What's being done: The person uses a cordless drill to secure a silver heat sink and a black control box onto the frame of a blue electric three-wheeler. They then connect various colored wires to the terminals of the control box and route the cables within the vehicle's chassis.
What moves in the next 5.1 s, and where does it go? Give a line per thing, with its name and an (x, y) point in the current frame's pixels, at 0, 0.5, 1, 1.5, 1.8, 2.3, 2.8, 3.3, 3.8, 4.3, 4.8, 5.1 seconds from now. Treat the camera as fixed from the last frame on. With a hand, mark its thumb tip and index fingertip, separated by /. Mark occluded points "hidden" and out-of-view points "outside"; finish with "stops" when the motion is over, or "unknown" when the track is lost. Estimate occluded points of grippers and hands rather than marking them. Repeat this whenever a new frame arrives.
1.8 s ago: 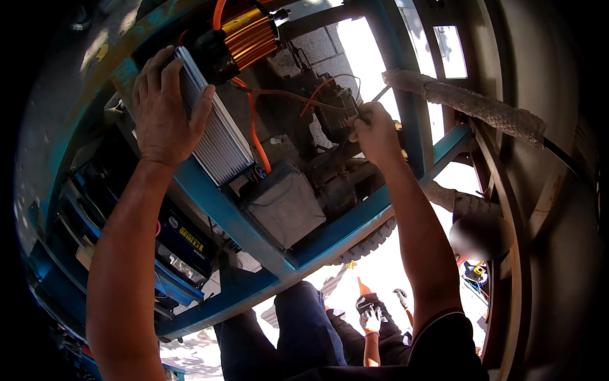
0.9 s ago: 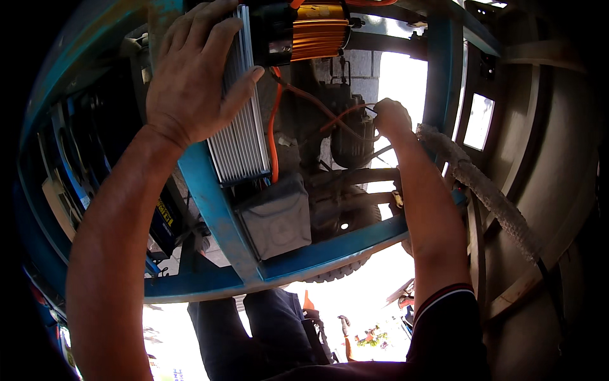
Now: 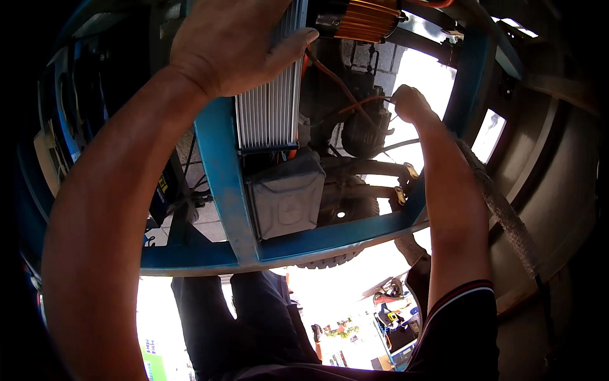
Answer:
black L-shaped hex key: (391, 101) (388, 102) (403, 107) (406, 103) (414, 109) (407, 101) (391, 97) (386, 95) (390, 100) (395, 105) (399, 110) (409, 107)
right hand: (396, 103)/(392, 98) (391, 105)/(394, 104) (385, 101)/(388, 99) (390, 103)/(386, 98) (399, 102)/(398, 99) (403, 92)/(402, 91) (399, 100)/(398, 97) (395, 96)/(394, 92) (386, 94)/(384, 90) (388, 93)/(387, 90) (381, 105)/(386, 103) (389, 101)/(393, 98)

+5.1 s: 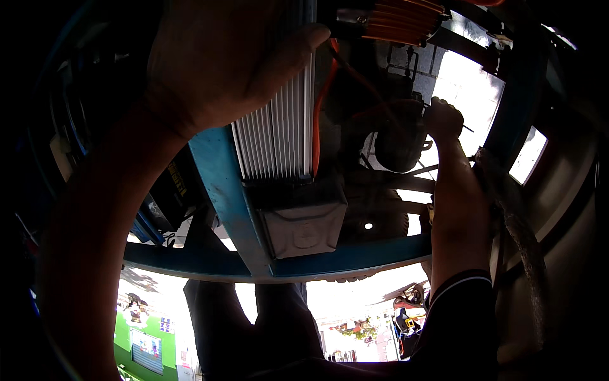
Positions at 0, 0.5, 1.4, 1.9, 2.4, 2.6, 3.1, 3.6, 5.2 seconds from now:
black L-shaped hex key: (451, 120) (451, 118) (375, 143) (378, 124) (399, 124) (393, 137) (380, 131) hidden hidden
right hand: (430, 110)/(435, 107) (432, 110)/(431, 108) (376, 147)/(369, 148) (387, 133)/(387, 128) (401, 130)/(403, 129) (392, 134)/(391, 133) (378, 131)/(378, 129) (375, 126)/(372, 125) (332, 121)/(331, 120)

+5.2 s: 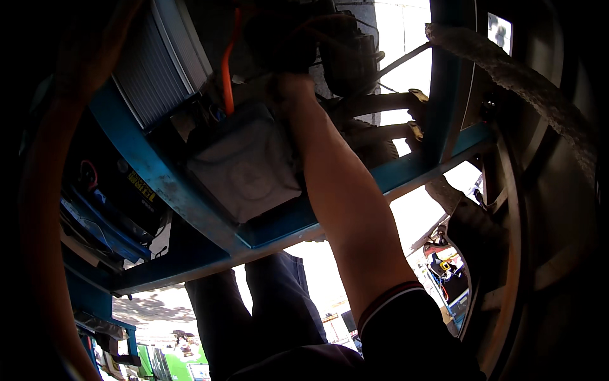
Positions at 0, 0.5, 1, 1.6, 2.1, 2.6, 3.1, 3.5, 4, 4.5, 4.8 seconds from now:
black L-shaped hex key: hidden hidden (320, 73) (327, 70) (365, 66) (325, 72) (324, 61) (324, 65) (323, 71) (322, 76) (391, 43)
right hand: (274, 79)/(272, 79) (260, 75)/(260, 72) (322, 79)/(320, 85) (333, 74)/(329, 76) (377, 64)/(384, 73) (327, 77)/(322, 79) (328, 64)/(322, 69) (279, 71)/(280, 78) (289, 68)/(289, 70) (314, 78)/(319, 73) (367, 47)/(369, 39)

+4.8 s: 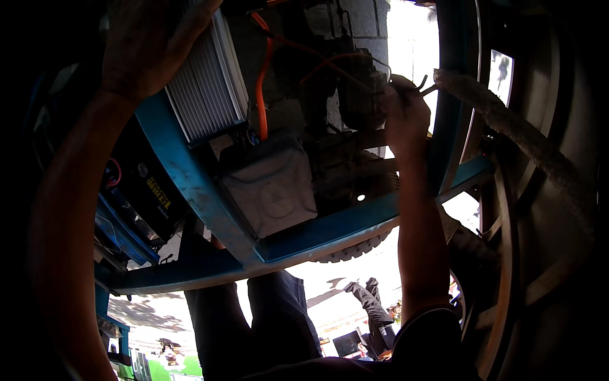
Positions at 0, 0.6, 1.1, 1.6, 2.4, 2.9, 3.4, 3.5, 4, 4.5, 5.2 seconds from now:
black L-shaped hex key: (409, 89) (381, 43) (377, 43) (378, 43) (378, 48) (376, 61) (373, 59) (374, 60) (378, 63) (382, 68) (376, 39)
left hand: (219, 5)/outside (211, 11)/outside (214, 9)/outside (216, 6)/outside (205, 14)/outside (206, 6)/outside (210, 5)/outside stops
right hand: (388, 91)/(390, 83) (380, 37)/(383, 30) (377, 30)/(377, 13) (370, 18)/(374, 22) (375, 24)/(373, 24) (378, 67)/(374, 61) (382, 65)/(378, 61) (378, 65)/(375, 60) (358, 71)/(361, 64) (389, 63)/(383, 60) (379, 23)/(375, 7)

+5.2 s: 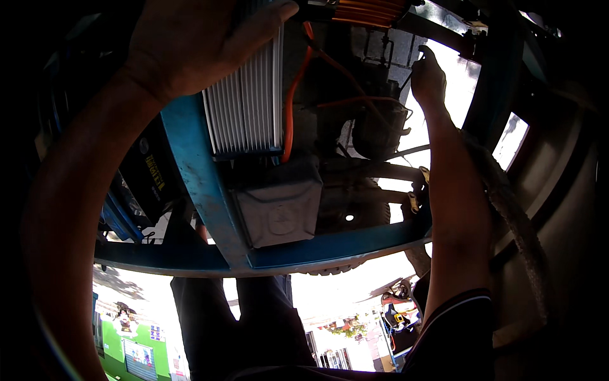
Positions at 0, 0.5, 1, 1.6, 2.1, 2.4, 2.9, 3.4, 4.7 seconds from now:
right hand: (419, 62)/(421, 45) (399, 50)/(397, 40) (410, 37)/(406, 47) (413, 43)/(412, 45) (407, 46)/(404, 46) (424, 62)/(422, 55) (418, 60)/(414, 51) (401, 50)/(400, 51) (407, 42)/(405, 50)

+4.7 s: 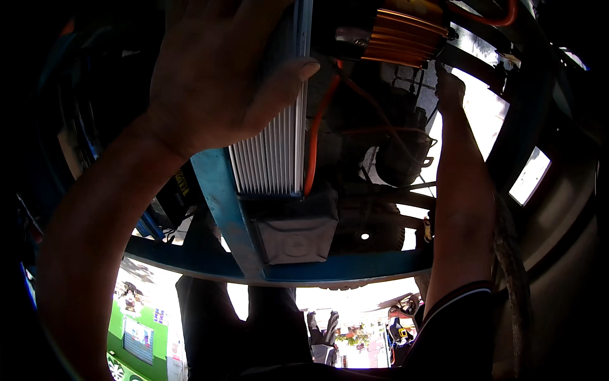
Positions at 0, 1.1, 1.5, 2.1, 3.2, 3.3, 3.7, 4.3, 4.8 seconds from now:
left hand: (301, 59)/outside (308, 59)/outside (310, 56)/outside (317, 54)/outside (320, 53)/(316, 23) (321, 54)/(324, 4) (309, 35)/outside (299, 47)/outside (296, 48)/outside
right hand: (437, 64)/(435, 72) (450, 70)/(435, 78) (448, 69)/(439, 78) (442, 63)/(438, 63) unknown

